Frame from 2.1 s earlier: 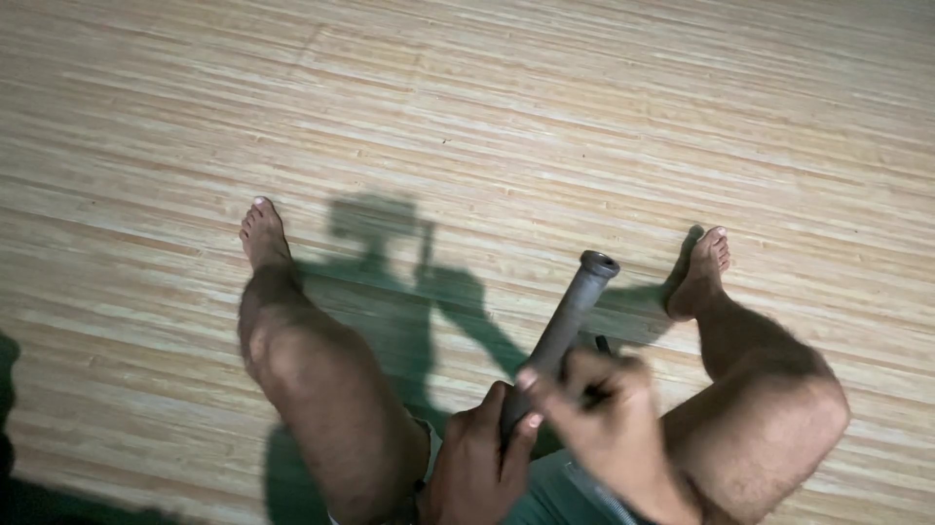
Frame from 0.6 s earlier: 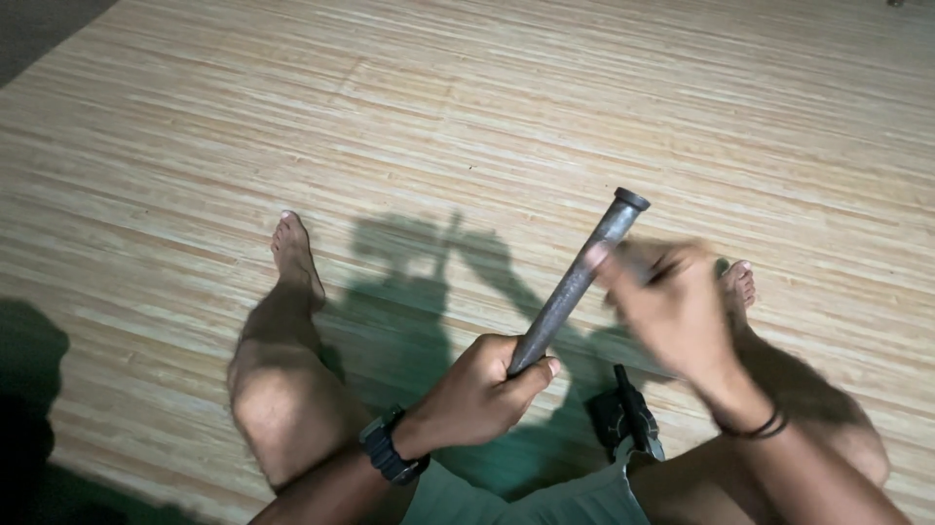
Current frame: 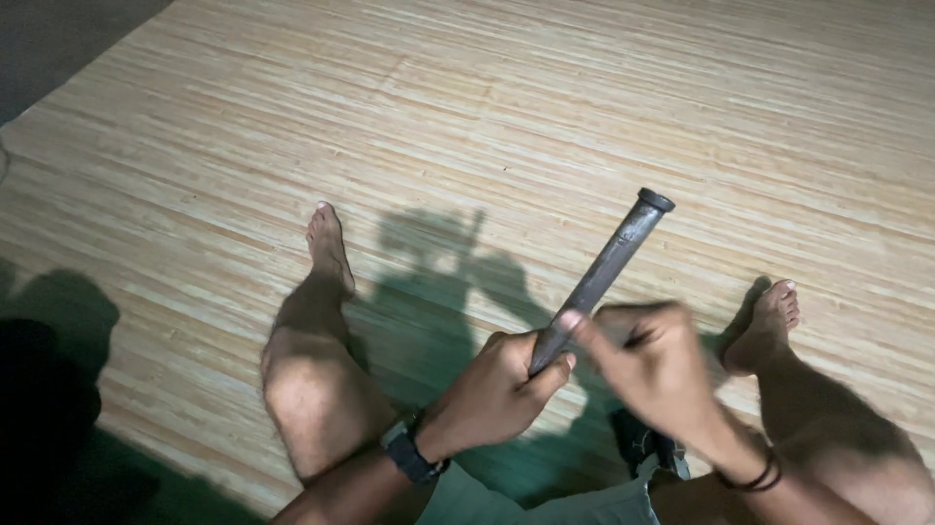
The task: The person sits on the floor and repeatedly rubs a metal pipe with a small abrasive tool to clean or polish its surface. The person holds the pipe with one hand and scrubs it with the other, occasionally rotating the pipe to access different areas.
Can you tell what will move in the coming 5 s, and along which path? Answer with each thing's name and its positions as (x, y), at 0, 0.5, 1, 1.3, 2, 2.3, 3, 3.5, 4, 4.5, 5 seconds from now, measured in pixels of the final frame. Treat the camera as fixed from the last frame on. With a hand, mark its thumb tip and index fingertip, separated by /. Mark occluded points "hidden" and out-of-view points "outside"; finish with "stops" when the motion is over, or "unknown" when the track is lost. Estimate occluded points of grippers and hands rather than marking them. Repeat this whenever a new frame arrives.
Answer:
gray metal pipe with flanged end: (595, 284) (596, 282) (591, 273) (596, 280) (587, 285) (586, 282) (596, 282) (610, 297) (604, 293) (599, 284) (601, 282)
small piece of sandpaper: (671, 278) (664, 279) (666, 270) (667, 265) (614, 310) (632, 302) (677, 283) (678, 275) (691, 288) (682, 286) (647, 307)
left hand: (569, 359)/(534, 381) (555, 353)/(548, 329) (548, 340)/(544, 320) (559, 353)/(555, 362) (559, 357)/(527, 380) (554, 349)/(547, 355) (542, 343)/(533, 337) (588, 373)/(539, 390) (575, 358)/(556, 369) (554, 346)/(546, 347) (547, 342)/(536, 341)
right hand: (571, 324)/(603, 379) (617, 249)/(634, 324) (600, 261)/(610, 330) (625, 233)/(637, 308) (569, 300)/(588, 351) (569, 300)/(585, 351) (636, 251)/(637, 315) (644, 259)/(621, 277) (645, 261)/(682, 332) (637, 253)/(691, 329) (610, 282)/(625, 342)

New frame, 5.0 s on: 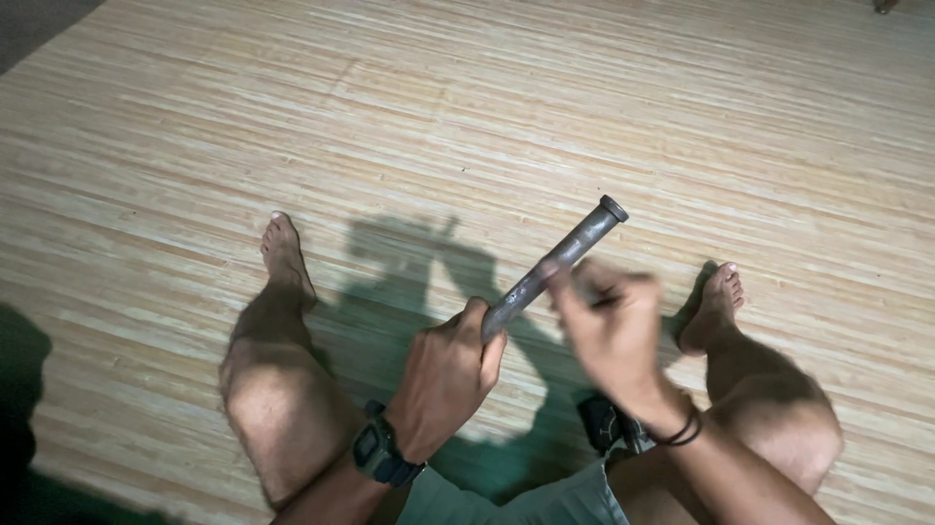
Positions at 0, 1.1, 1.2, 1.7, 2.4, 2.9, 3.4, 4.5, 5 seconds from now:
gray metal pipe with flanged end: (546, 270) (541, 285) (545, 283) (535, 281) (532, 282) (527, 285) (519, 278) (493, 369) (605, 359)
small piece of sandpaper: (583, 289) (586, 286) (608, 269) (588, 278) (592, 282) (570, 282) hidden (577, 317) (699, 264)
left hand: (499, 331)/(488, 331) (526, 337)/(501, 362) (528, 335)/(512, 358) (512, 333)/(505, 342) (524, 344)/(483, 366) (519, 344)/(483, 367) (513, 337)/(476, 358) (488, 366)/(502, 363) (517, 397)/(546, 365)
right hand: (548, 267)/(566, 323) (547, 270)/(566, 308) (566, 241)/(593, 293) (550, 254)/(571, 318) (558, 261)/(574, 315) (536, 268)/(556, 321) (508, 292)/(521, 325) (573, 324)/(560, 335) (700, 273)/(675, 286)

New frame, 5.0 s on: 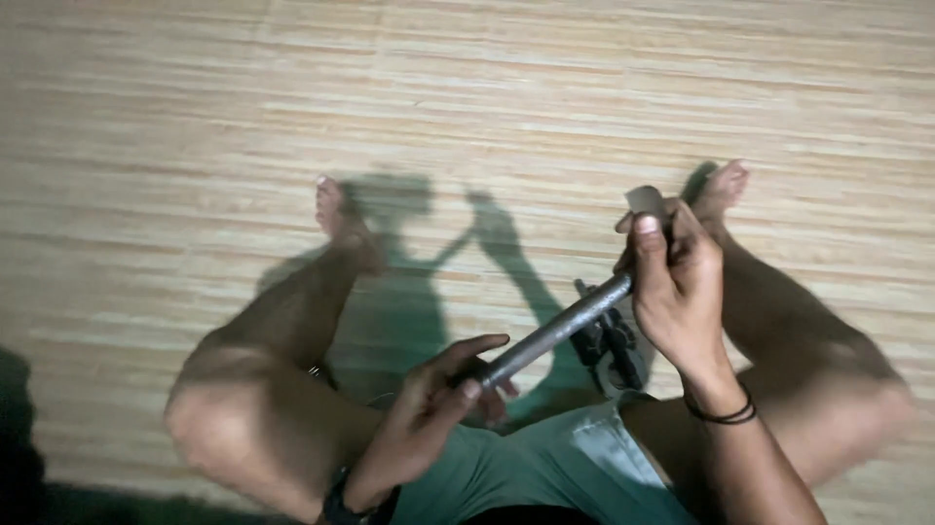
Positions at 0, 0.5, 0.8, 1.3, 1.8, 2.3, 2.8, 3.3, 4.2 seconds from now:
gray metal pipe with flanged end: (562, 325) (587, 316) (570, 316) (544, 315) (570, 337) (570, 336) (564, 340) (564, 338) (558, 331)
small piece of sandpaper: (646, 204) (723, 263) (679, 315) (596, 334) (601, 334) (595, 368) (586, 317) (576, 335) (575, 333)
left hand: (476, 384)/(504, 341) (556, 382)/(572, 408) (552, 380)/(547, 420) (547, 364)/(555, 396) (562, 388)/(561, 427) (555, 388)/(563, 417) (550, 385)/(555, 419) (551, 385)/(559, 425) (546, 380)/(553, 417)
right hand: (648, 215)/(625, 231) (733, 267)/(717, 311) (679, 331)/(686, 314) (607, 337)/(598, 340) (589, 330)/(599, 348) (572, 364)/(590, 387) (611, 313)/(597, 346) (587, 343)/(582, 336) (562, 338)/(577, 348)

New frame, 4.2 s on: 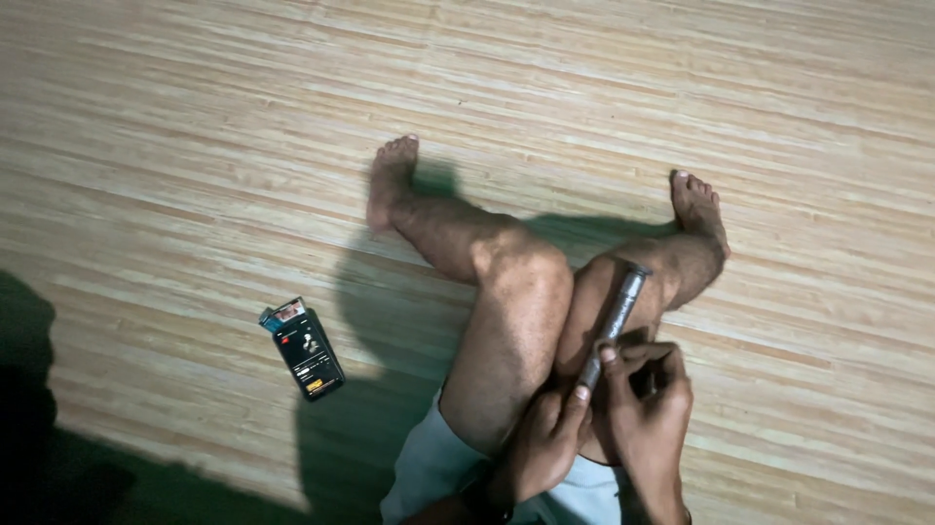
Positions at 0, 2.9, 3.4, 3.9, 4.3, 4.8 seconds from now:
gray metal pipe with flanged end: (605, 340) hidden hidden (465, 379) (468, 382) (468, 369)
small piece of sandpaper: (625, 346) (476, 353) (473, 376) (491, 347) (473, 320) (466, 315)
right hand: (610, 349)/(625, 362) (481, 358)/(499, 382) (458, 384)/(485, 403) (490, 362)/(499, 360) (466, 324)/(477, 344) (456, 323)/(475, 348)

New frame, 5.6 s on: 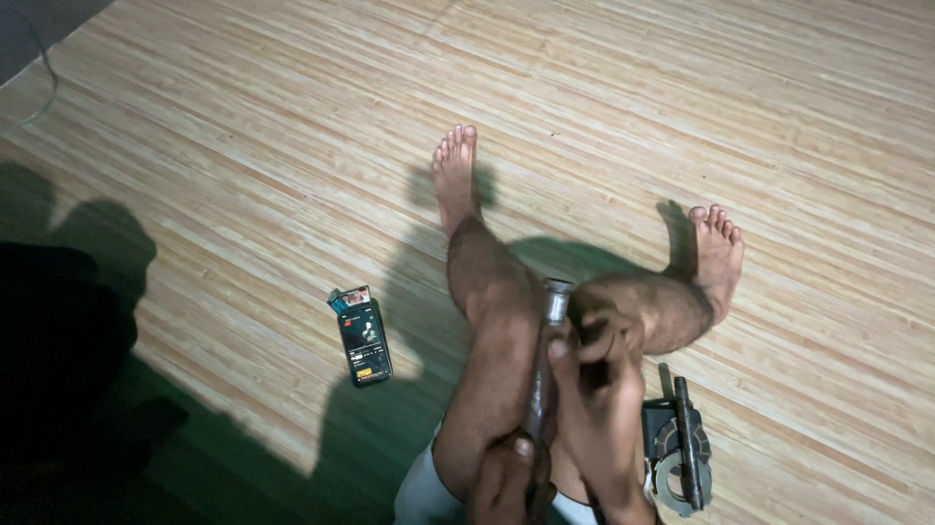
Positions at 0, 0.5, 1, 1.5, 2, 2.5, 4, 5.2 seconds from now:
gray metal pipe with flanged end: (542, 379) (537, 379) (529, 374) (526, 378) (528, 377) (532, 382) (489, 367) (510, 377)
small piece of sandpaper: (567, 337) (573, 321) (566, 311) (562, 308) (557, 310) (560, 319) (501, 354) (518, 324)
left hand: (525, 452)/(533, 454) (528, 459)/(521, 443) (508, 437)/(531, 450) (507, 442)/(522, 446) (510, 447)/(522, 444) (524, 463)/(517, 445) (489, 446)/(497, 438) (504, 451)/(507, 443)
right hand: (558, 342)/(577, 371) (564, 325)/(569, 350) (552, 317)/(561, 335) (549, 312)/(563, 338) (546, 317)/(560, 338) (550, 325)/(568, 353) (492, 366)/(510, 390) (511, 334)/(525, 362)

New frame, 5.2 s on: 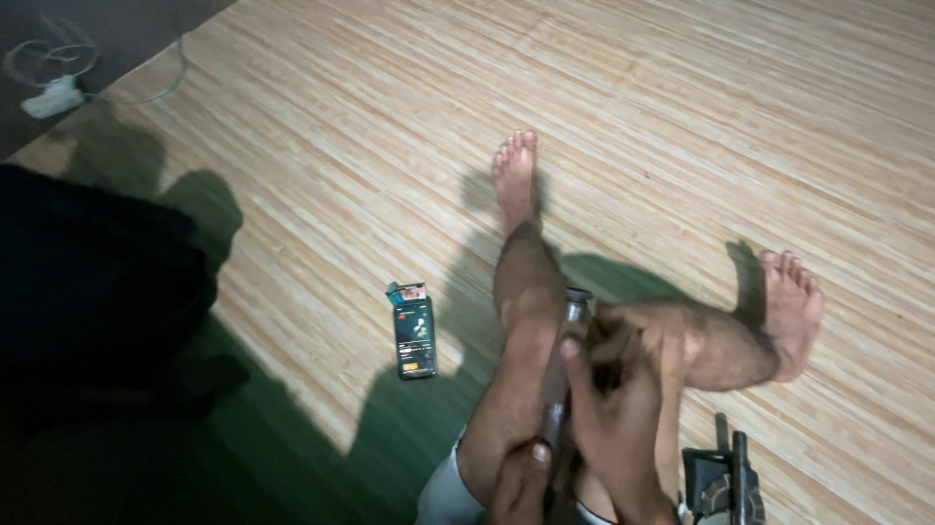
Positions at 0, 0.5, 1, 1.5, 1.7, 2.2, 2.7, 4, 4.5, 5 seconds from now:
gray metal pipe with flanged end: (557, 389) (563, 386) (567, 384) (573, 387) (568, 390) (566, 393) (565, 390) (766, 468) (731, 460) (751, 459)
small piece of sandpaper: (581, 335) (585, 358) (592, 368) (598, 352) (596, 332) (599, 364) (599, 378) outside (928, 520) (826, 486)
left hand: (542, 461)/(545, 454) (555, 464)/(549, 452) (551, 455)/(560, 455) (552, 459)/(560, 457) (549, 454)/(557, 451) (552, 471)/(545, 458) (545, 465)/(546, 447) outside (681, 514)/(686, 503) (705, 518)/outside
right hand: (574, 344)/(583, 374) (577, 370)/(588, 394) (581, 377)/(598, 404) (593, 359)/(601, 391) (586, 340)/(598, 368) (588, 367)/(606, 401) (588, 383)/(605, 416) outside outside/(919, 509) (854, 501)/(846, 489)

